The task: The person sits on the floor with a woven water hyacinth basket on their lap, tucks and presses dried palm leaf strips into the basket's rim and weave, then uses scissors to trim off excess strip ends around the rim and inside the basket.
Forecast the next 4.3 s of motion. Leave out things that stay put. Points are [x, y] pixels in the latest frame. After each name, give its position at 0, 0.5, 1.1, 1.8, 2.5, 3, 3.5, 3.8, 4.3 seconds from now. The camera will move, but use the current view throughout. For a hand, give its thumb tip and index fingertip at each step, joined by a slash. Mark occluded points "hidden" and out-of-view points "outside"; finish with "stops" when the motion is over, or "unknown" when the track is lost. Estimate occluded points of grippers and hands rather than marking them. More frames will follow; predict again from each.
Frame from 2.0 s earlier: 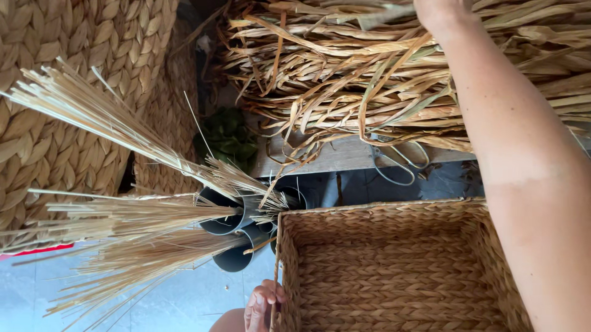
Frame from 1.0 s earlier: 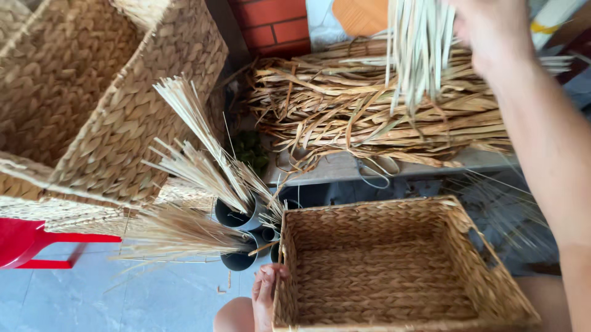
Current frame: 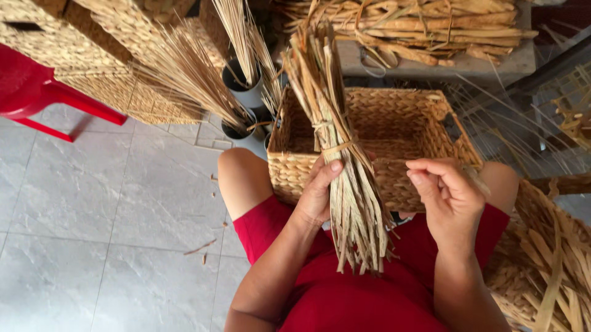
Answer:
tied bundle of dried leaf strips: [340, 152] [357, 166] [353, 174] [354, 180] [370, 168] [370, 163] [379, 163] [374, 163] [372, 165]
left hand: [340, 163]/[358, 143] [345, 180]/[377, 155] [338, 189]/[377, 158] [335, 180]/[374, 159] [361, 184]/[376, 151] [361, 175]/[371, 158] [369, 173]/[372, 150] [375, 182]/[377, 158] [375, 179]/[374, 156]
right hand: [408, 177]/[410, 163] [388, 185]/[388, 182] [382, 203]/[388, 199] [381, 218]/[387, 215] [395, 203]/[398, 199] [389, 208]/[399, 196] [393, 202]/[398, 197] [407, 198]/[411, 196] [401, 204]/[410, 195]

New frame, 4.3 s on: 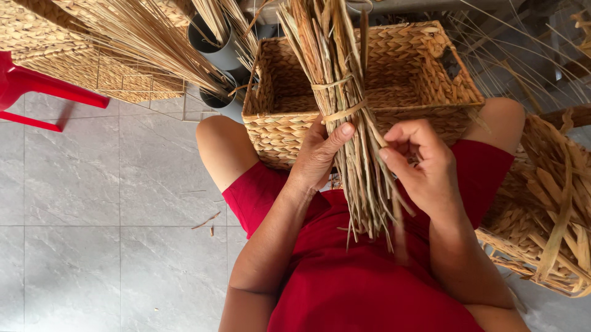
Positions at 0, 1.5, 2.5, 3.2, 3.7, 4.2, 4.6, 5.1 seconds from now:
tied bundle of dried leaf strips: [344, 111] [344, 116] [344, 115] [318, 106] [324, 63] hidden hidden hidden
single dried leaf strip: hidden hidden hidden [379, 156] [482, 97] [508, 99] [483, 77] [570, 110]
left hand: [348, 127]/[349, 102] [354, 124]/[347, 100] [358, 140]/[354, 109] [333, 111]/[328, 95] [330, 35]/[337, 35] outside [492, 71]/[501, 57] [459, 175]/[450, 156]
right hand: [379, 151]/[388, 139] [366, 156]/[376, 147] [375, 156]/[382, 149] [404, 174]/[400, 178] [484, 146]/[474, 138] [488, 130]/[474, 130] [479, 134]/[470, 133] [480, 137]/[477, 129]

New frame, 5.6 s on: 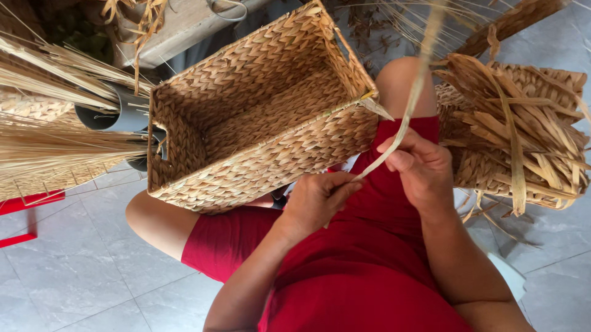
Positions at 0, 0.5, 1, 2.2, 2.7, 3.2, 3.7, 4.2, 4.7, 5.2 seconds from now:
single dried leaf strip: [417, 88] [440, 82] [450, 65] [406, 97] [395, 56] [359, 20] [368, 26] [356, 51] [362, 63] [372, 67]
left hand: [357, 187]/[359, 181] [322, 127]/[321, 109] [360, 97]/[356, 89] [359, 92]/[351, 96] [363, 99]/[358, 93] [362, 90]/[355, 91] [362, 88]/[353, 89] [362, 87]/[354, 88] [363, 106]/[356, 92] [363, 106]/[350, 92]
right hand: [393, 154]/[384, 144] [423, 94]/[415, 92] [401, 84]/[395, 78] [402, 97]/[404, 89] [388, 44]/[369, 46] unknown

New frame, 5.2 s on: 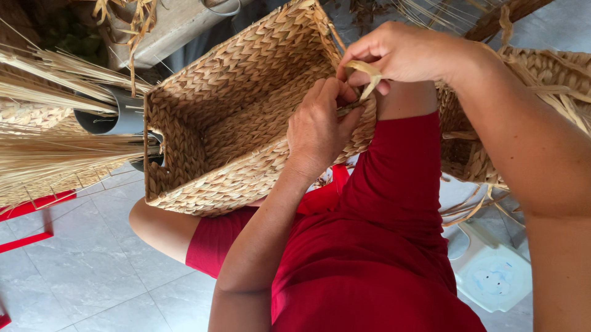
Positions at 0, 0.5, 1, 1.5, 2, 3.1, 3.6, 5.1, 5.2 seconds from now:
single dried leaf strip: [368, 72] [370, 73] [360, 76] [352, 75] [347, 76] [351, 76] [360, 89] [342, 21] [338, 29]
left hand: [359, 114]/[345, 100] [356, 112]/[338, 96] [362, 103]/[346, 99] [356, 97]/[348, 96] [354, 94]/[352, 102] [354, 91]/[349, 99] [353, 89]/[349, 98] [358, 85]/[351, 89] [358, 86]/[350, 90]
right hand: [347, 84]/[340, 80] [347, 91]/[341, 82] [357, 92]/[340, 82] [377, 73]/[347, 43] [374, 106]/[374, 103] [370, 113]/[378, 114] [381, 110]/[382, 108] unknown

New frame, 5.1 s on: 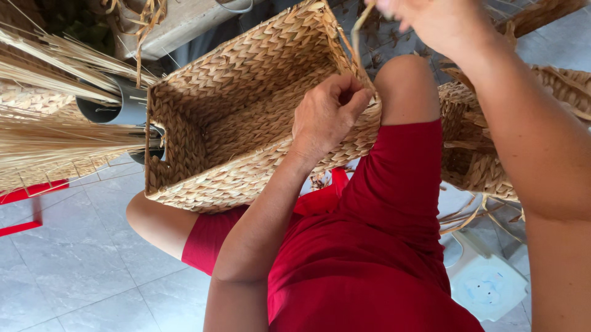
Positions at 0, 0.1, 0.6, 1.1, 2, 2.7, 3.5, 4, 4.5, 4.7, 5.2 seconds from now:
single dried leaf strip: [357, 30] [352, 37] [347, 67] [347, 78] [359, 93] [390, 118] [434, 106] [382, 53] [340, 26] [345, 21] [357, 54]
left hand: [369, 94]/[360, 97] [368, 95]/[359, 98] [367, 96]/[357, 96] [363, 96]/[353, 98] [362, 94]/[360, 107] [353, 93]/[349, 104] [360, 114]/[360, 103] [364, 110]/[357, 99] [362, 89]/[354, 95] [362, 92]/[357, 91] [357, 111]/[348, 100]

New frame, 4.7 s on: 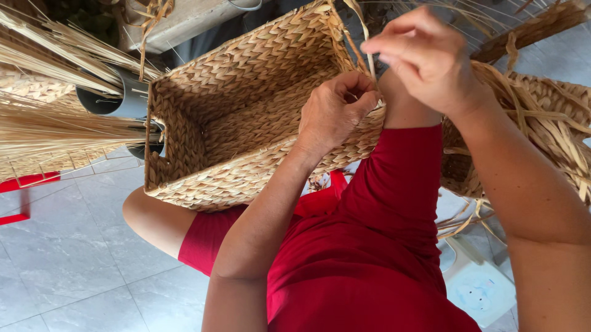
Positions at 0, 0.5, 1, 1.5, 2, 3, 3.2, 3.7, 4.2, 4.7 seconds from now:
single dried leaf strip: [363, 26] [373, 59] [376, 84] [371, 87] [364, 93] [373, 91] stops
left hand: [376, 97]/[371, 96] [370, 116]/[361, 105] [372, 111]/[360, 102] [369, 116]/[358, 102] [362, 111]/[363, 104] [361, 96]/[362, 102] [360, 97]/[363, 103] [360, 95]/[360, 104] [359, 93]/[360, 103] [357, 92]/[353, 104]
right hand: [388, 50]/[375, 48] [376, 40]/[369, 39] [376, 73]/[359, 70] [366, 89]/[353, 86] [377, 93]/[335, 69] [380, 111]/[391, 111] [374, 115]/[386, 111] [382, 113]/[394, 113] [371, 111]/[376, 111] [376, 109]/[379, 105]

